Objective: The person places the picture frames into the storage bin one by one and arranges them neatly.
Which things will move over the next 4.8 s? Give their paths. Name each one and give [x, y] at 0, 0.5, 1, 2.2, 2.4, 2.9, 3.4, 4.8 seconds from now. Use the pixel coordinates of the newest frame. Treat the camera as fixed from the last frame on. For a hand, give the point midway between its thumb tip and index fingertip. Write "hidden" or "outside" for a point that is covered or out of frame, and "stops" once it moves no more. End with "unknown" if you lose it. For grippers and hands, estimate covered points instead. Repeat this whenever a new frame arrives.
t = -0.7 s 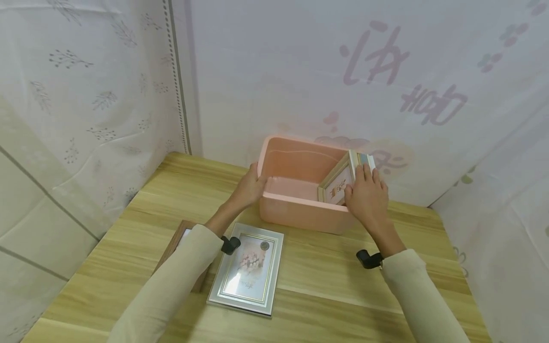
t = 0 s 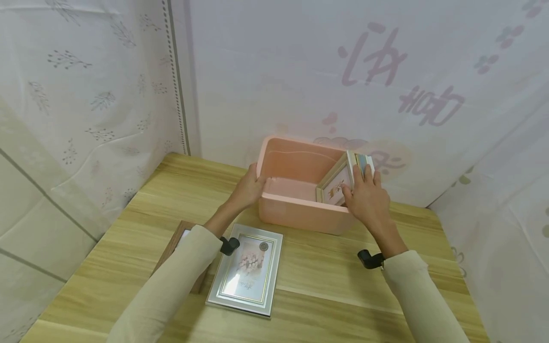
right hand: [346, 175] [345, 174] [337, 173] [292, 204] [285, 210] [273, 232] [271, 230] [262, 240]

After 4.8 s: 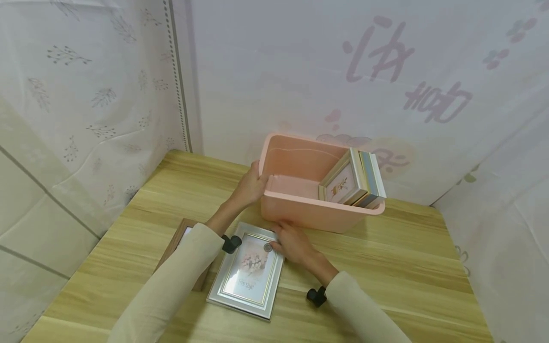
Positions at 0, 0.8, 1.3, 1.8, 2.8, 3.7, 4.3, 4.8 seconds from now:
silver picture frame: [248, 270] [260, 271] [271, 266] [284, 258] [304, 222] [325, 184] [343, 159] [342, 165]
right hand: [264, 238] [275, 241] [285, 242] [292, 234] [316, 197] [352, 161] [376, 145] [369, 154]

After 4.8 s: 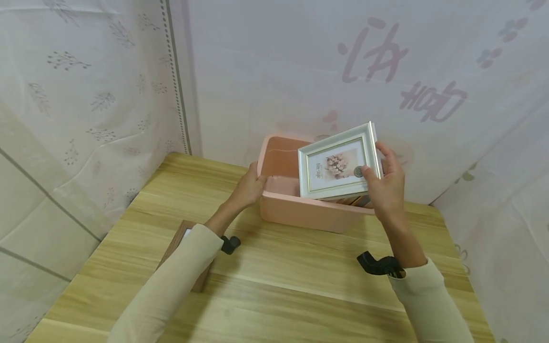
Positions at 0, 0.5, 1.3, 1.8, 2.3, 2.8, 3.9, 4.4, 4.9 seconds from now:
silver picture frame: [339, 165] [340, 174] [337, 182] [333, 184] stops
brown wooden picture frame: [181, 252] [181, 252] [181, 252] [181, 252] [181, 252] [181, 252] [194, 259] stops
left hand: [258, 166] [257, 166] [256, 167] [257, 167] [257, 167] [258, 167] [202, 217] [207, 229] [209, 234]
right hand: [365, 154] [357, 164] [345, 174] [340, 179] [337, 173] [339, 173] [342, 175] [346, 176] [347, 177]

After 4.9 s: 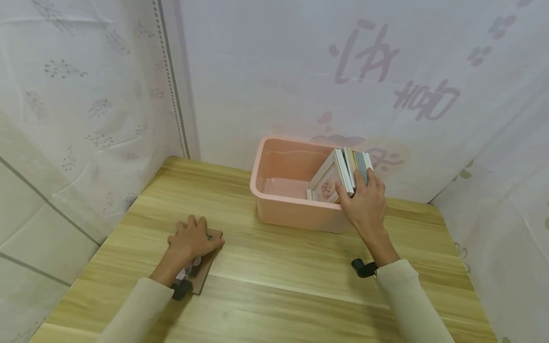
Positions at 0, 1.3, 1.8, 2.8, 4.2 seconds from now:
brown wooden picture frame: [193, 260] [200, 241] [207, 195] [230, 158] [266, 147]
left hand: [206, 236] [213, 215] [218, 173] [240, 136] [273, 125]

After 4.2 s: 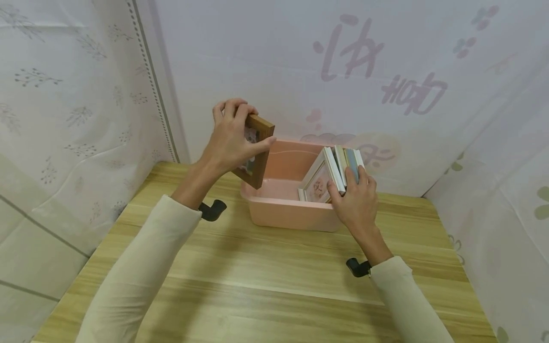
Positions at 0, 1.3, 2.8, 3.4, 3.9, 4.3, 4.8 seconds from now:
brown wooden picture frame: [248, 151] [279, 153] [299, 166] [307, 167] [312, 171] [313, 176] [312, 179]
left hand: [258, 126] [288, 136] [315, 156] [321, 161] [326, 166] [329, 162] [330, 164]

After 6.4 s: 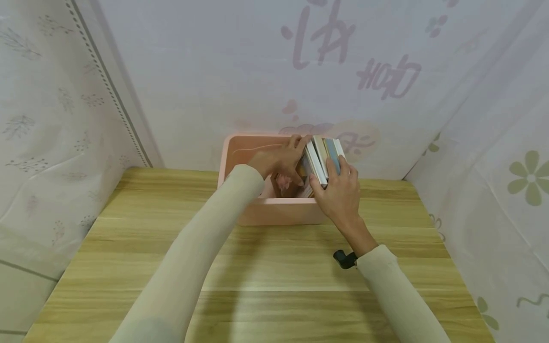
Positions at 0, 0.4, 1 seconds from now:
left hand: [302, 159] [300, 156] [290, 147]

